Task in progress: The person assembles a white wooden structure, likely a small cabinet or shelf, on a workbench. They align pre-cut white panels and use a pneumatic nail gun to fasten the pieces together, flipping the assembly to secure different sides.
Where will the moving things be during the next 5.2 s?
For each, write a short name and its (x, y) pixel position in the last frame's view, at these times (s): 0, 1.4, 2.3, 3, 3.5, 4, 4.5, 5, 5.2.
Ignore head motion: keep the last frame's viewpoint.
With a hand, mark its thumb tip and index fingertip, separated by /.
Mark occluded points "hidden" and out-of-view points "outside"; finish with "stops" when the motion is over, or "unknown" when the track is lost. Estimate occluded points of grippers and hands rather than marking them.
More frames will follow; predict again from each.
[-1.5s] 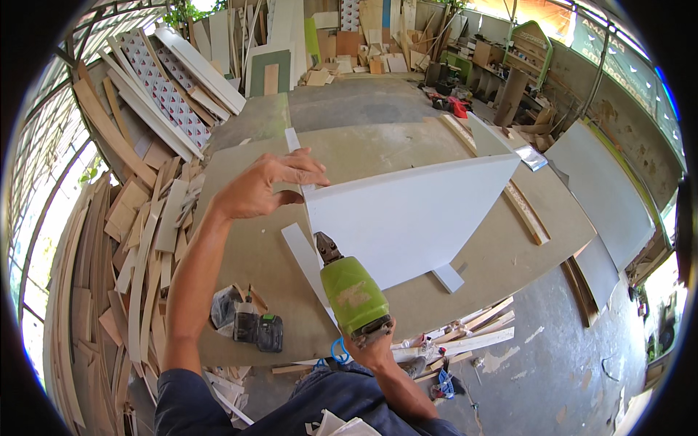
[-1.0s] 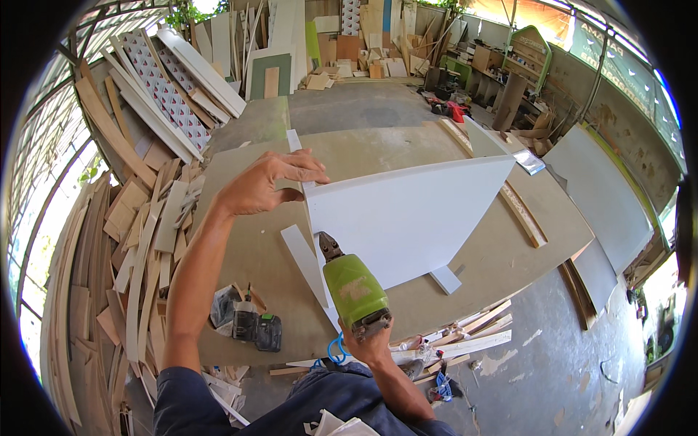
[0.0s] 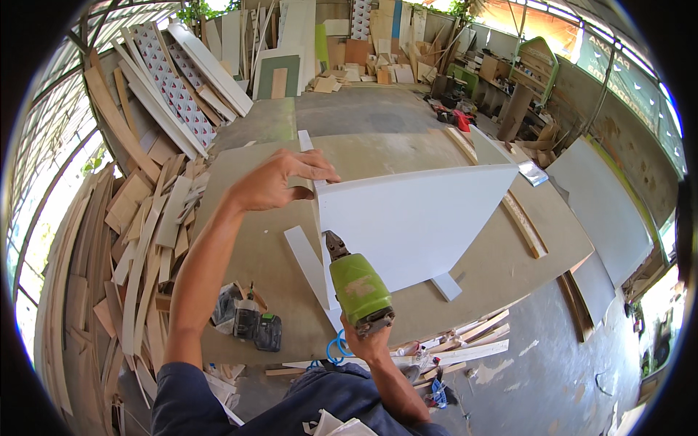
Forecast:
green pneumatic nail gun: (359, 289) (316, 301) (459, 281) (516, 273) (537, 261) (525, 258) stops
white U-shaped panel assembly: (406, 223) (406, 223) (406, 223) (436, 224) (423, 288) (411, 319) (375, 270) stops
left hand: (313, 201)/(340, 180) (317, 199)/(346, 174) (330, 230)/(327, 181) (296, 216)/(283, 188) (246, 332)/(240, 309) (344, 395)/(309, 380) (327, 337)/(319, 339) (329, 346)/(323, 349) (350, 351)/(323, 356)
right hand: (343, 316)/(347, 304) (349, 313)/(358, 300) (436, 324)/(436, 315) (494, 291)/(485, 291) (494, 285)/(487, 298) (471, 280)/(457, 281) (455, 266)/(441, 264) (443, 297)/(444, 282) (438, 304)/(452, 282)

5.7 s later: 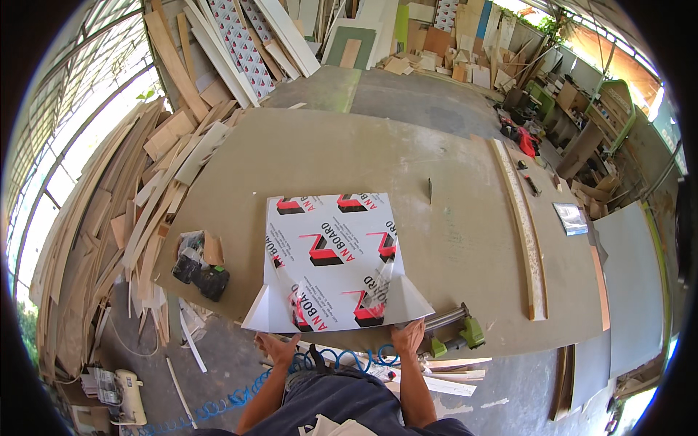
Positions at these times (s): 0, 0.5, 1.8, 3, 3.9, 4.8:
white U-shaped panel assembly: (334, 266) (331, 264) (325, 219) stops
narrow white board strip: hidden hidden (411, 262) (409, 248) (419, 268) (338, 296)
left hand: (297, 337)/(261, 326) (287, 328)/(255, 321) (199, 201)/(183, 186) (211, 153)/(195, 157) (206, 150)/(188, 143) (297, 320)/(352, 261)
right hand: (389, 325)/(416, 310) (388, 324)/(413, 311) (423, 231)/(462, 217) (417, 205)/(466, 191) (428, 230)/(480, 218) (309, 312)/(363, 268)

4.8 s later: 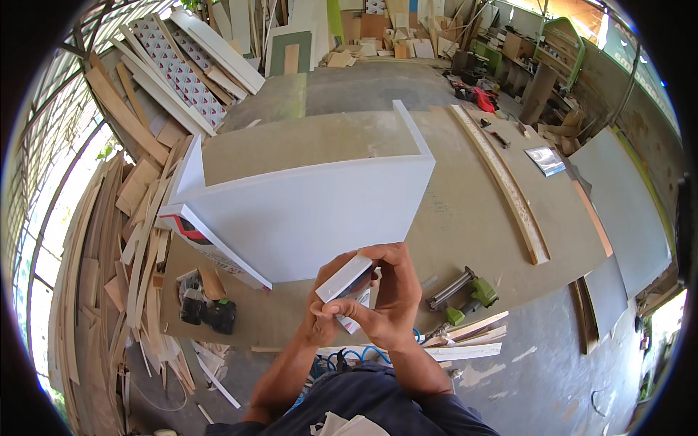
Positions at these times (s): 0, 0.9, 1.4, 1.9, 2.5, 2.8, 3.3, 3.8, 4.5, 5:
narrow white board strip: (347, 289) (356, 284) (360, 284) (329, 293) (295, 305) (250, 312) (183, 350) (192, 378) (254, 299) (296, 307)
printed protective film: hidden hidden hidden hidden hidden (300, 309) (370, 297) (505, 304) hidden hidden
left hand: (317, 319)/(352, 250) (324, 305)/(358, 257) (334, 305)/(361, 254) (309, 316)/(318, 259) (292, 340)/(291, 279) (195, 336)/(212, 275) (87, 396)/(78, 344) (92, 415)/(82, 355) (222, 314)/(254, 253) (216, 333)/(219, 289)
right hand: (326, 309)/(366, 251) (338, 296)/(373, 247) (362, 293)/(369, 281) (358, 287)/(359, 286) (305, 302)/(316, 303) (320, 297)/(326, 305) (470, 262)/(461, 263) (562, 277)/(556, 285) (543, 344)/(558, 351) (344, 320)/(335, 287)

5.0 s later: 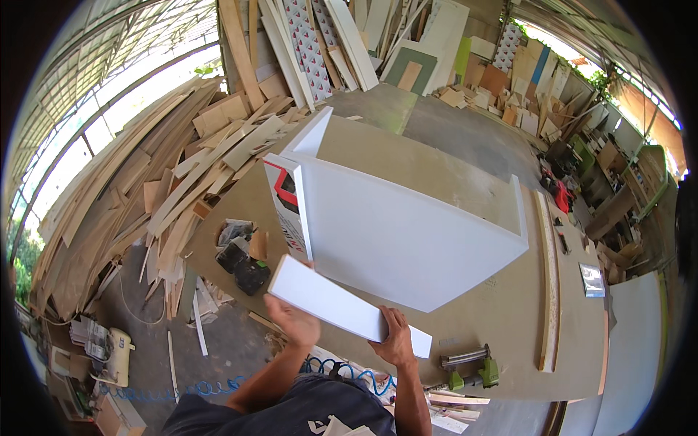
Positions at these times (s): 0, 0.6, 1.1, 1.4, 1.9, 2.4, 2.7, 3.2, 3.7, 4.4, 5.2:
narrow white board strip: (344, 310) (363, 336) (375, 342) stops
narrow white board strip: (291, 209) (289, 206) (286, 249) (284, 260) (289, 263) (288, 259) (292, 261) (242, 245) (211, 288) (250, 236) (470, 283)
printed protective film: hidden hidden hidden hidden hidden hidden hidden (286, 283) (398, 392) outside hidden
left hand: (258, 295)/(281, 256) (310, 219)/(269, 190) (313, 257)/(277, 243) (311, 261)/(282, 245) (311, 270)/(291, 252) (309, 272)/(283, 249) (317, 285)/(285, 247) (192, 244)/(240, 206) (103, 217)/(131, 183) (182, 209)/(244, 176) (493, 256)/(514, 246)
right hand: (369, 339)/(379, 308) (360, 351)/(375, 327) (341, 284)/(353, 259) (307, 246)/(306, 227) (309, 254)/(308, 237) (300, 256)/(299, 249) (306, 251)/(308, 245) (323, 306)/(322, 306) (474, 416)/(472, 416) outside (419, 305)/(463, 301)

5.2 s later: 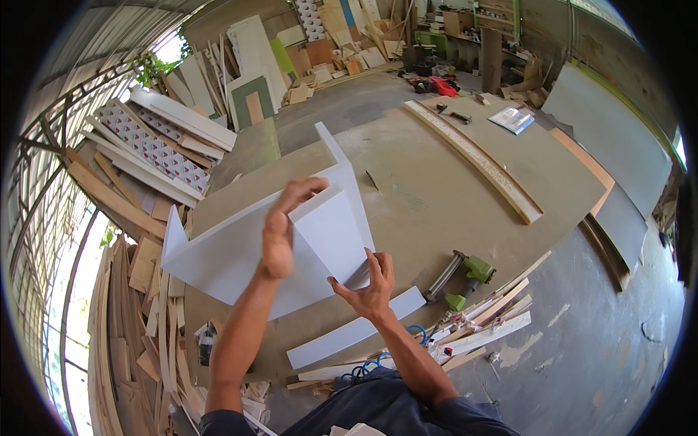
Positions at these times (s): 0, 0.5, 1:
narrow white board strip: (333, 234) (293, 314) (348, 329)
left hand: (278, 212)/(321, 180) (236, 314)/(228, 294) (279, 356)/(265, 347)
right hand: (336, 280)/(362, 248) (313, 327)/(294, 288) (335, 346)/(323, 332)

